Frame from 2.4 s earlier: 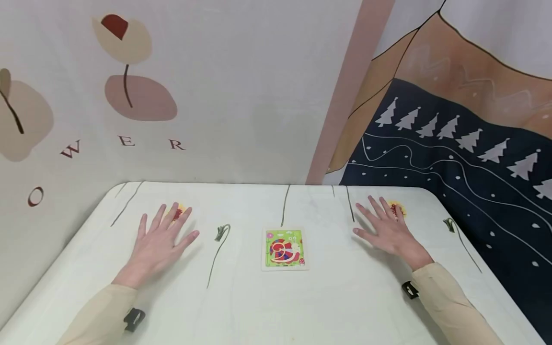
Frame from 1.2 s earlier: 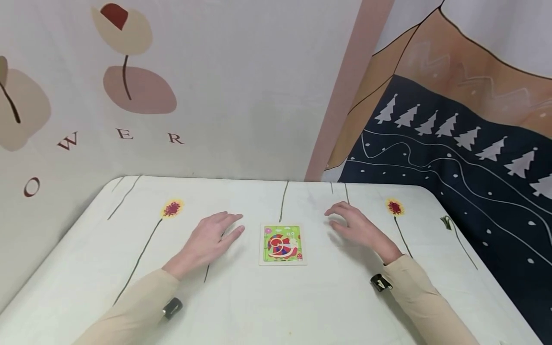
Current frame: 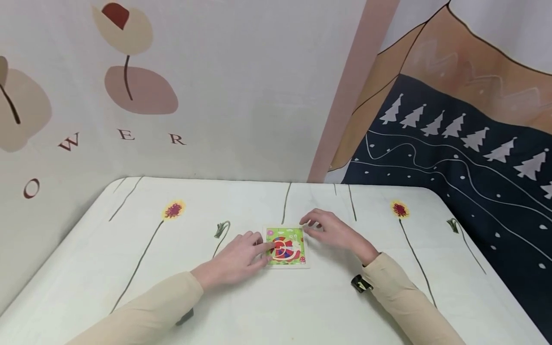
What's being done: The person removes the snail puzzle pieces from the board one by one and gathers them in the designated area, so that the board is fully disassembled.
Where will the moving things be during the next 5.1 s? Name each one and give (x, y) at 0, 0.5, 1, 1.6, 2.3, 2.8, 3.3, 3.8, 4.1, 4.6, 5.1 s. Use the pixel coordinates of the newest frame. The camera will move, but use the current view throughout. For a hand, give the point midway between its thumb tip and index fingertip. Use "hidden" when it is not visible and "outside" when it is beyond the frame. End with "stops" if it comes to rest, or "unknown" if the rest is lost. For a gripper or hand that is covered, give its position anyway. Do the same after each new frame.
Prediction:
green puzzle piece with pink flower: (273, 234) (273, 234) (272, 234) (272, 233) (273, 233) (273, 231) (275, 230) (282, 226) (287, 224) (300, 222) (313, 221)
right hand: (295, 228) (277, 235) (263, 234) (264, 232) (265, 231) (266, 227) (268, 226) (276, 221) (281, 219) (295, 216) (307, 215)

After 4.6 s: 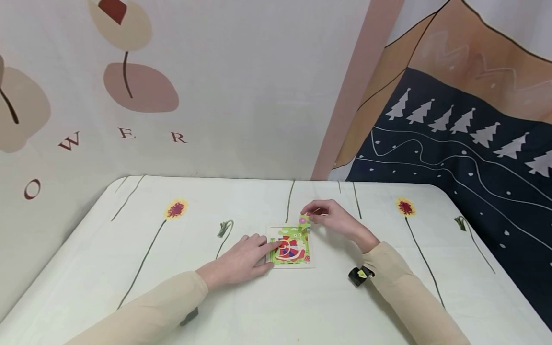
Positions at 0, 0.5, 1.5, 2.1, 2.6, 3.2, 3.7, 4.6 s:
green puzzle piece with pink flower: (304, 221) (317, 220) (330, 221) (330, 224) (330, 224) (330, 224) hidden hidden
left hand: (269, 255) (270, 256) (270, 256) (270, 256) (270, 256) (270, 256) (281, 253) (282, 255)
right hand: (299, 215) (311, 214) (325, 216) (323, 217) (324, 217) (321, 219) (312, 222) (293, 227)

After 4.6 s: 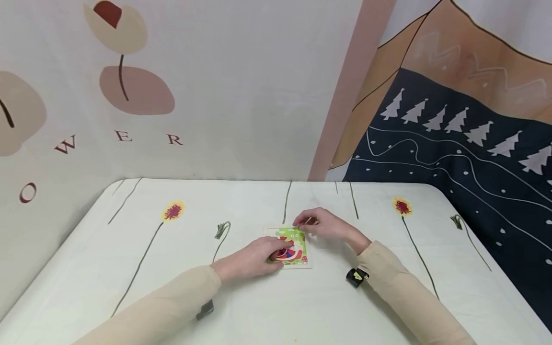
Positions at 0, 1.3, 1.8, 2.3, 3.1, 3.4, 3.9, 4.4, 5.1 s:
green puzzle piece with red tips: (285, 234) (284, 234) (284, 233) (285, 231) (287, 230) (289, 229) (296, 227) (309, 225) (328, 222)
right hand: (290, 227) (273, 234) (275, 235) (276, 231) (278, 225) (279, 223) (288, 220) (301, 220) (320, 219)

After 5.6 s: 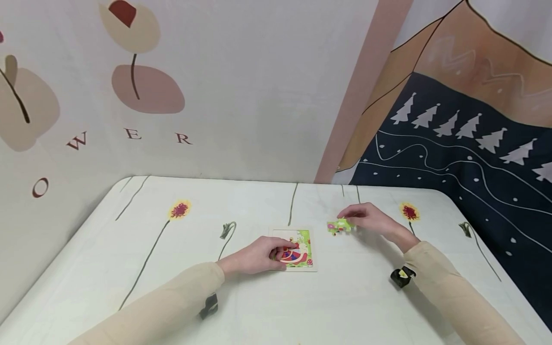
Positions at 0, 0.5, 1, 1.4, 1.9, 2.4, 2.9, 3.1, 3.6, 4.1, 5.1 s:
right hand: (336, 219) (341, 221) (340, 222) (340, 222) (343, 219) (338, 217) (329, 217) (326, 219) (310, 228) (296, 233) (293, 237)

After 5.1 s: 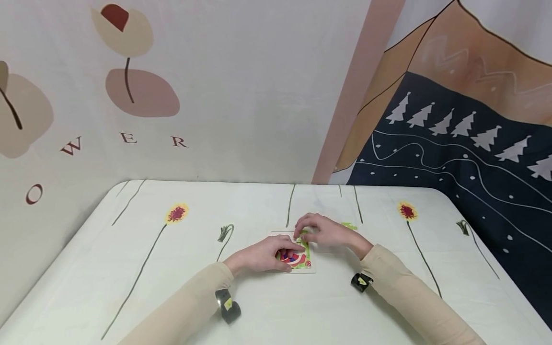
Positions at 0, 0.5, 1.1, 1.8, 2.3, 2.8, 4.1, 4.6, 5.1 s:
green puzzle piece with snail eyes: (303, 237) (303, 235) (306, 237) (319, 235) (331, 234) (344, 232) (364, 227) stops
right hand: (291, 239) (292, 232) (296, 231) (310, 228) (320, 227) (334, 224) (352, 223) stops

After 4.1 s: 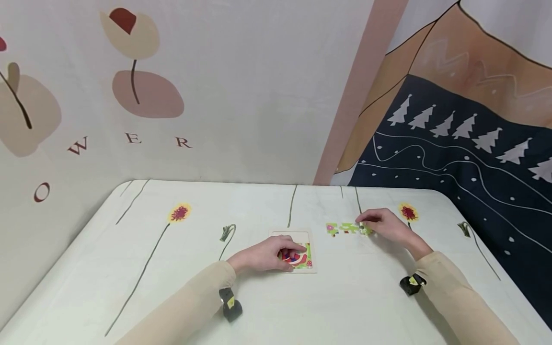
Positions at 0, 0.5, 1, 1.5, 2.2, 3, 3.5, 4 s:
right hand: (353, 223) (351, 225) (353, 222) (343, 224) (327, 232) (307, 243) (303, 245) (303, 245)

